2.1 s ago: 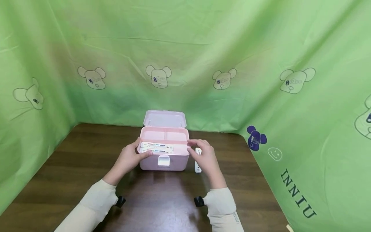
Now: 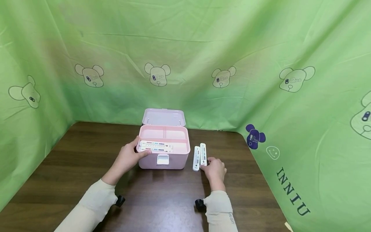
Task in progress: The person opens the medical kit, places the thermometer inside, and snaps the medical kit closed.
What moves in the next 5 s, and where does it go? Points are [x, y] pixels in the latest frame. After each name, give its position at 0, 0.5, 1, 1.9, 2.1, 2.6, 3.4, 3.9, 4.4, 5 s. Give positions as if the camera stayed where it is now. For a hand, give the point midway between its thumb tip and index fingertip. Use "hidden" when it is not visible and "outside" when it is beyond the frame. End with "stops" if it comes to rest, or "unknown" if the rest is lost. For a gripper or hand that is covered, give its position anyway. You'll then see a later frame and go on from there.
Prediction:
white thermometer case: [203, 155] [203, 153] [205, 154] [210, 142] [207, 141] [196, 142] [186, 146] [176, 148] [166, 147] [157, 148]
right hand: [214, 163] [214, 164] [220, 163] [231, 146] [229, 145] [218, 143] [206, 144] [199, 146] [189, 147] [182, 148]

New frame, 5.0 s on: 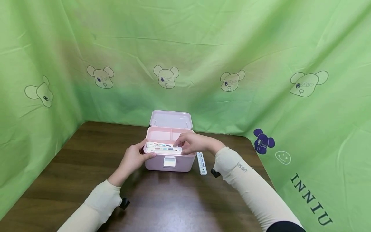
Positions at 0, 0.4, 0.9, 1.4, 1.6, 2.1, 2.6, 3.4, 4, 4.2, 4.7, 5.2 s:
white thermometer case: [202, 163] [202, 163] [202, 163] [202, 163] [202, 163] [202, 163] [202, 163] [202, 162] [202, 161] [203, 161] [207, 160] [214, 152]
right hand: [189, 151] [187, 151] [187, 151] [190, 143] [196, 142] [211, 147] [218, 158] [214, 168] [214, 171] [214, 172] [222, 169] [231, 161]

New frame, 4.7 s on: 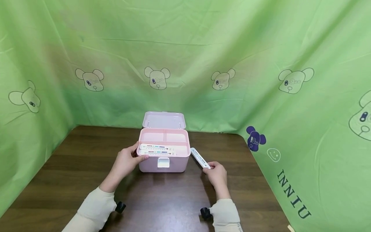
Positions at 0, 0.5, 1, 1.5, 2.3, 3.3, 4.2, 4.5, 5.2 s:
white thermometer case: [201, 159] [207, 152] [205, 144] [198, 144] [186, 145] [172, 146] [160, 146] [158, 146] [156, 146]
right hand: [216, 167] [224, 159] [225, 151] [220, 147] [208, 144] [195, 146] [184, 148] stops

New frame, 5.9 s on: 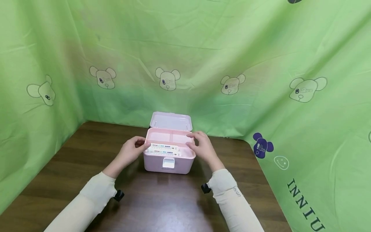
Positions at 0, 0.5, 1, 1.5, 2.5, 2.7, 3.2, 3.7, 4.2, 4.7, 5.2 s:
left hand: [158, 142] [158, 128] [160, 127] [160, 127] [160, 124] [159, 125] [156, 127] [157, 123] [161, 122] [161, 125] [160, 131]
right hand: [196, 139] [204, 133] [201, 133] [201, 131] [202, 130] [202, 131] [202, 131] [204, 126] [203, 126] [201, 130] [201, 136]

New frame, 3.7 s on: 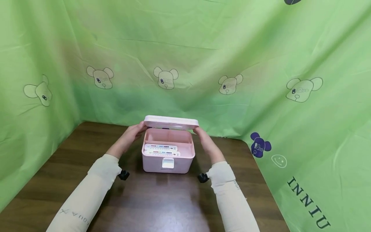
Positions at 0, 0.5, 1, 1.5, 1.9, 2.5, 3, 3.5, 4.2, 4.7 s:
left hand: [156, 122] [160, 121] [160, 124] [159, 131] [159, 134] [158, 138] [158, 142] [158, 144] [159, 143] [160, 140]
right hand: [203, 126] [202, 125] [200, 129] [200, 135] [200, 137] [201, 142] [201, 146] stops

